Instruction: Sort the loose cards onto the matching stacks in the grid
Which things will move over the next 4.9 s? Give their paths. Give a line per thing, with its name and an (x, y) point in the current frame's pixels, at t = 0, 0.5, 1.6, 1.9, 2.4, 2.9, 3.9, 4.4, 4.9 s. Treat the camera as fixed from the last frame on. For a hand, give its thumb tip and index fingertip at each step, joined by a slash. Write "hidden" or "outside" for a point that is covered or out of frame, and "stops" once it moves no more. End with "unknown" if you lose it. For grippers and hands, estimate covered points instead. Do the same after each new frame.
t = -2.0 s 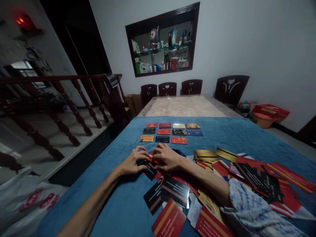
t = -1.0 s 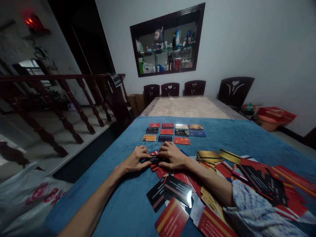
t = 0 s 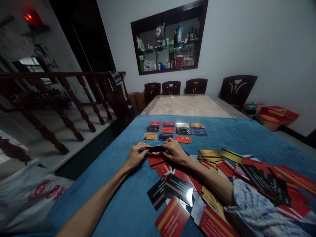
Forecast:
black card with pale lettering: (156, 149) (157, 147) (153, 149) (154, 148) (153, 147) (153, 145) (155, 135) (154, 128) (153, 128)
left hand: (148, 149)/(151, 149) (149, 151)/(152, 149) (145, 150)/(147, 149) (145, 150)/(148, 145) (146, 152)/(149, 143) (148, 151)/(151, 140) (149, 140)/(152, 133) (147, 132)/(151, 128) (148, 131)/(150, 128)
right hand: (162, 152)/(163, 153) (163, 147)/(160, 145) (162, 147)/(158, 145) (163, 149)/(157, 144) (163, 148)/(158, 142) (161, 151)/(159, 140) (160, 141)/(160, 134) (158, 133)/(159, 128) (158, 131)/(158, 128)

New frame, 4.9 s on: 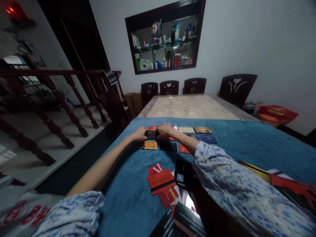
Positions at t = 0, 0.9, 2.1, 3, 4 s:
red card with black stripe and white text: (162, 182) (162, 182) (162, 182) (162, 182) (159, 174)
left hand: (146, 138)/(149, 134) (145, 139)/(149, 137) (149, 156)/(155, 151) (154, 188)/(159, 182) (151, 174)/(153, 175)
right hand: (158, 138)/(158, 133) (158, 141)/(157, 135) (170, 154)/(169, 155) (171, 187)/(168, 176) (167, 173)/(166, 172)

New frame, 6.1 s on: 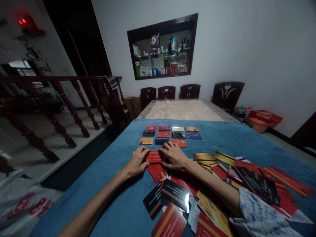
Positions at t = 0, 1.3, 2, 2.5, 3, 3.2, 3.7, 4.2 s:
red card with black stripe and white text: (154, 157) (163, 134) stops
left hand: (148, 163)/(152, 152) (158, 139)/(160, 134) (158, 137)/(160, 136) (157, 138)/(159, 136) (157, 137)/(160, 135) (157, 136)/(160, 134) (155, 137)/(158, 136) (150, 147)/(156, 146)
right hand: (161, 163)/(158, 151) (169, 139)/(168, 135) (169, 137)/(169, 135) (170, 136)/(169, 135) (169, 137)/(169, 135) (169, 138)/(170, 134) (169, 134)/(169, 136) (167, 143)/(167, 144)

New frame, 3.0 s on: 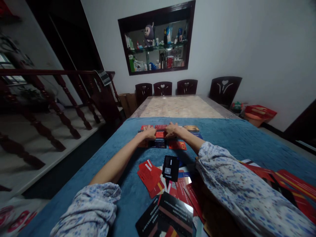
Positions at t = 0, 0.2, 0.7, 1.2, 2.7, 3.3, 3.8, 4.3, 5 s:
red card with round gold emblem: (151, 178) (151, 178) (151, 178) (151, 178) (146, 175) (147, 172) (147, 166) (148, 163) (147, 160)
left hand: (152, 139)/(156, 136) (152, 138)/(156, 135) (150, 138)/(154, 137) (145, 151)/(151, 149) (141, 176)/(146, 168) (141, 173)/(143, 172) (138, 164)/(143, 163) stops
right hand: (166, 138)/(166, 135) (167, 139)/(167, 135) (167, 135)/(167, 137) (164, 146)/(164, 148) (153, 182)/(154, 170) (152, 179)/(153, 170) (157, 166)/(154, 165) (158, 165)/(156, 164) (157, 158)/(155, 158)

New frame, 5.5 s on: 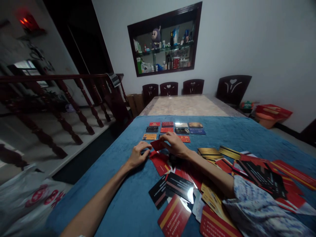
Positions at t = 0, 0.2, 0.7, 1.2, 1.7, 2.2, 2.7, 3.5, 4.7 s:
red card with round gold emblem: (157, 145) (156, 145) (153, 150) (151, 148) (151, 147) (150, 146) (151, 144) (153, 136) (154, 121)
left hand: (149, 150)/(152, 150) (146, 148)/(149, 145) (148, 150)/(149, 149) (141, 150)/(146, 146) (144, 151)/(147, 144) (145, 152)/(148, 142) (147, 151)/(150, 139) (147, 142)/(152, 136) (150, 125)/(151, 123)
right hand: (161, 142)/(159, 141) (157, 142)/(156, 142) (152, 148)/(152, 148) (158, 149)/(154, 144) (159, 151)/(154, 143) (159, 149)/(155, 140) (159, 149)/(156, 140) (160, 143)/(160, 137) (159, 124)/(159, 122)

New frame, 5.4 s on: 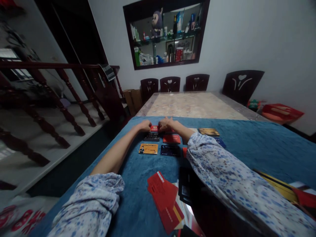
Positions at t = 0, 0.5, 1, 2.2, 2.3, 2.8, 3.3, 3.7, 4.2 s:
red card with white signature strip: (162, 188) (162, 188) (162, 188) (162, 188) (162, 188) (162, 188) (161, 188) (157, 182) (153, 181)
left hand: (148, 132)/(151, 131) (150, 132)/(151, 132) (151, 131)/(153, 130) (149, 157)/(156, 156) (152, 163)/(157, 162) (167, 203)/(162, 183) (154, 201)/(163, 187) (145, 190)/(156, 186) (148, 194)/(151, 191)
right hand: (160, 132)/(160, 129) (159, 132)/(160, 129) (160, 132)/(160, 129) (163, 150)/(162, 151) (164, 155)/(164, 157) (164, 173)/(161, 171) (168, 177)/(155, 172) (165, 176)/(156, 173) (163, 180)/(156, 176)

